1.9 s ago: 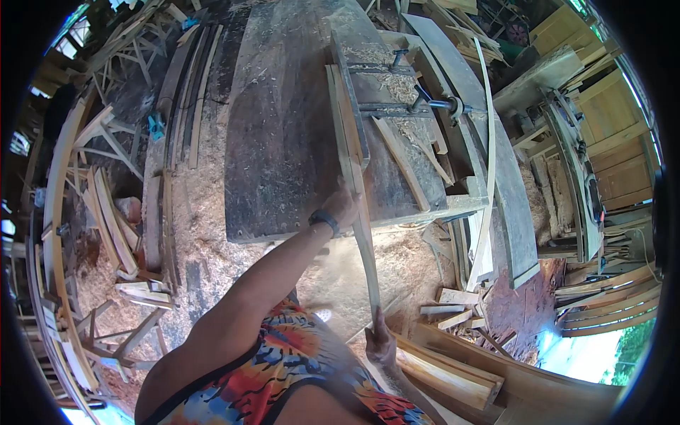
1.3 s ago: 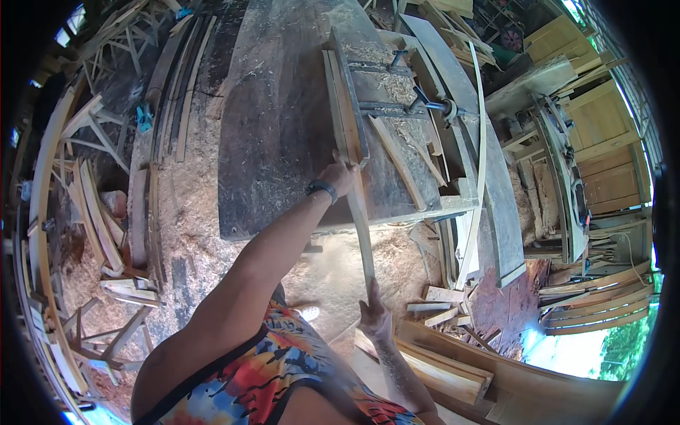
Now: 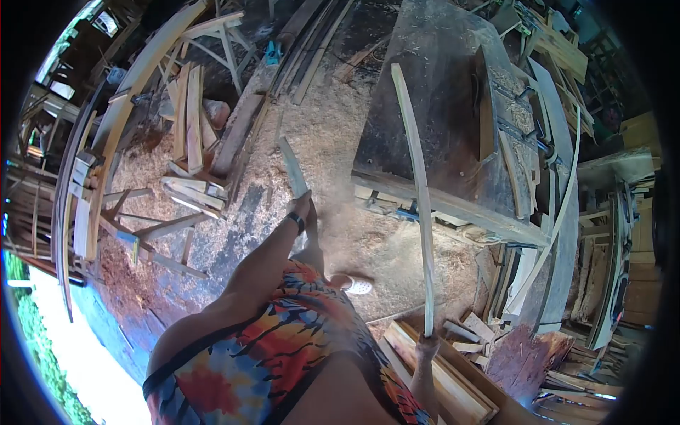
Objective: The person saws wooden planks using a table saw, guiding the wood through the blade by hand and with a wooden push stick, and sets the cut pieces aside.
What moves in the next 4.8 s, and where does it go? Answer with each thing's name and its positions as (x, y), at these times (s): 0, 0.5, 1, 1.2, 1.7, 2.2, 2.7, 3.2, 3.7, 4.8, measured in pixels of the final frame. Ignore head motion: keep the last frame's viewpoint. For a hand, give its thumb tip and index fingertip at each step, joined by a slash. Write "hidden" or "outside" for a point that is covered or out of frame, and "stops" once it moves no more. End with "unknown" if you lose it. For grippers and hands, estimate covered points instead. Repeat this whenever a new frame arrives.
long narrow wooden strip: (420, 186) (420, 204) (278, 193) (242, 198) (195, 194) (199, 212) stops
shorter thin wooden offcut: (296, 178) (272, 214) (226, 258) (213, 272) (230, 316) (210, 256) (276, 269) (335, 371) outside hidden
left hand: (309, 188)/(310, 198) (278, 214)/(277, 225) (225, 241)/(227, 245) (216, 262)/(220, 266) (226, 293)/(228, 289) (217, 255)/(223, 258) (286, 269)/(275, 276) (324, 335)/(324, 329) (329, 271)/(326, 266) (327, 294)/(328, 289)
right hand: (422, 332)/(428, 327) (376, 350)/(382, 345) (273, 284)/(278, 277) (255, 262)/(260, 258) (196, 219)/(202, 216) (225, 250)/(236, 237) (265, 298)/(264, 298) (316, 376)/(312, 375) outside (469, 416)/(481, 415)

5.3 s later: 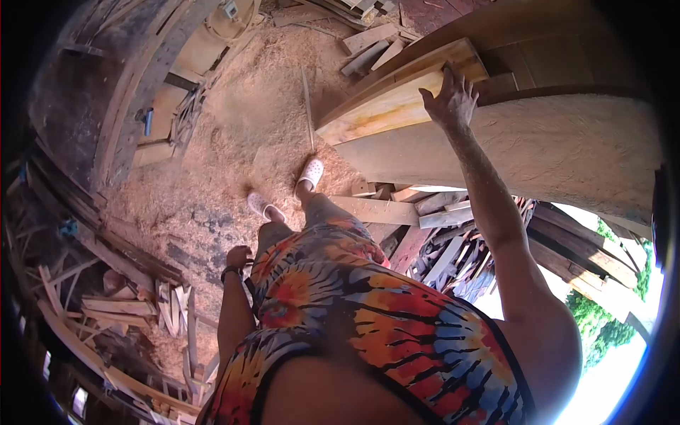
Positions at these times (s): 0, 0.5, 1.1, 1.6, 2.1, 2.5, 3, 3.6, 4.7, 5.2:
wide yellowish plank with a knot: (395, 104) (355, 160) (335, 196) (267, 201) (237, 132) (218, 119) (185, 123) (188, 107) (187, 69) (188, 68)
left hand: (250, 252)/(249, 248) (246, 230)/(248, 228) (231, 258)/(247, 240) (187, 278)/(185, 261) (133, 180)/(141, 163) (125, 110)/(127, 113) (106, 95)/(93, 106) (103, 92)/(89, 103) (100, 85)/(85, 106) (98, 86)/(88, 98)
right hand: (427, 92)/(449, 67) (353, 209)/(363, 175) (287, 384)/(281, 329) (430, 245)/(398, 230) (419, 202)/(402, 193) (369, 168)/(348, 175) (316, 140)/(305, 147) (313, 134)/(304, 143) (279, 107)/(276, 125) (268, 110)/(266, 126)

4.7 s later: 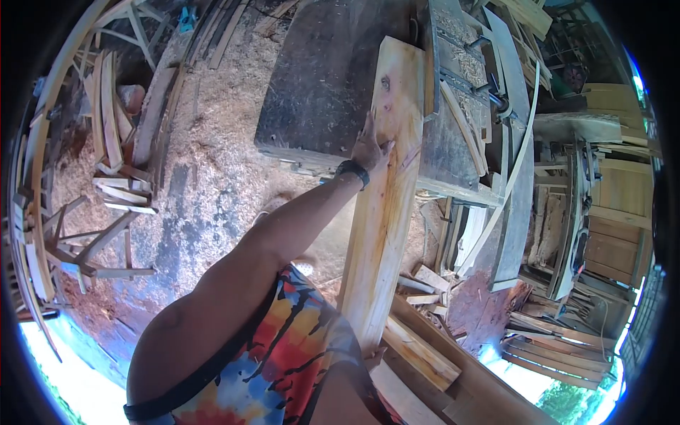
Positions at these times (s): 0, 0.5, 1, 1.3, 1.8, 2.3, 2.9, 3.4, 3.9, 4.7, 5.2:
wide yellowish plank with a knot: (385, 191) (384, 196) (385, 184) (386, 180) (391, 159) (397, 134) (401, 106) (400, 84) (401, 87) (406, 66) (406, 52)
left hand: (392, 141)/(367, 112) (392, 141)/(375, 114) (391, 136)/(371, 109) (392, 126)/(372, 103) (395, 105)/(374, 83) (397, 83)/(378, 63) (399, 52)/(380, 35) (400, 32)/(384, 20) (397, 36)/(381, 26) (397, 48)/(379, 34) (398, 43)/(381, 29)
right hand: (390, 346)/(373, 336) (388, 346)/(371, 333) (384, 343)/(366, 329) (384, 338)/(368, 327) (389, 320)/(372, 308) (399, 293)/(383, 287) (400, 262)/(388, 253) (409, 222)/(398, 214) (416, 207)/(399, 197) (423, 171)/(403, 155) (401, 162)/(386, 170)

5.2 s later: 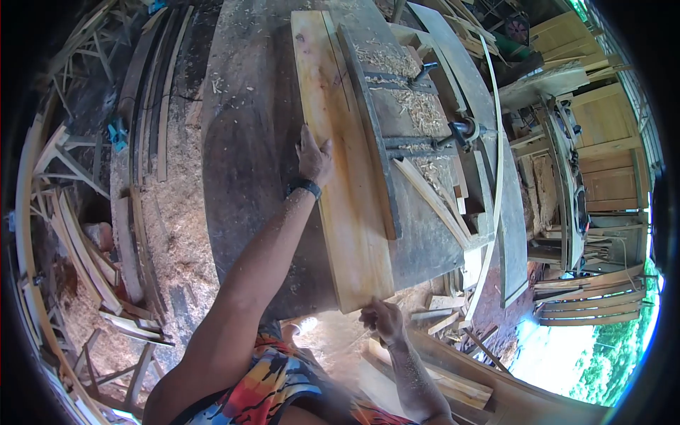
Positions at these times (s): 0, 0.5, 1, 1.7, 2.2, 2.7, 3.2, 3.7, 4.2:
wide yellowish plank with a knot: (342, 154) (335, 128) (334, 128) (336, 121) (333, 105) (326, 92) (320, 78) (320, 73) (318, 56)
wooden push stick: (433, 202) (433, 202) (433, 202) (433, 202) (433, 193) (415, 235) (393, 207) (390, 187) (388, 168)
left hand: (329, 139)/(302, 124) (322, 101)/(298, 91) (329, 124)/(300, 103) (342, 233)/(323, 189) (337, 208)/(319, 163) (332, 181)/(316, 138) unknown
right hand: (375, 300)/(363, 309) (367, 256)/(355, 266) (360, 230)/(352, 241) (451, 238)/(455, 221) (449, 234)/(452, 225) (452, 293)/(459, 256) (418, 267)/(414, 230) (413, 251)/(412, 206) (404, 224)/(406, 180)

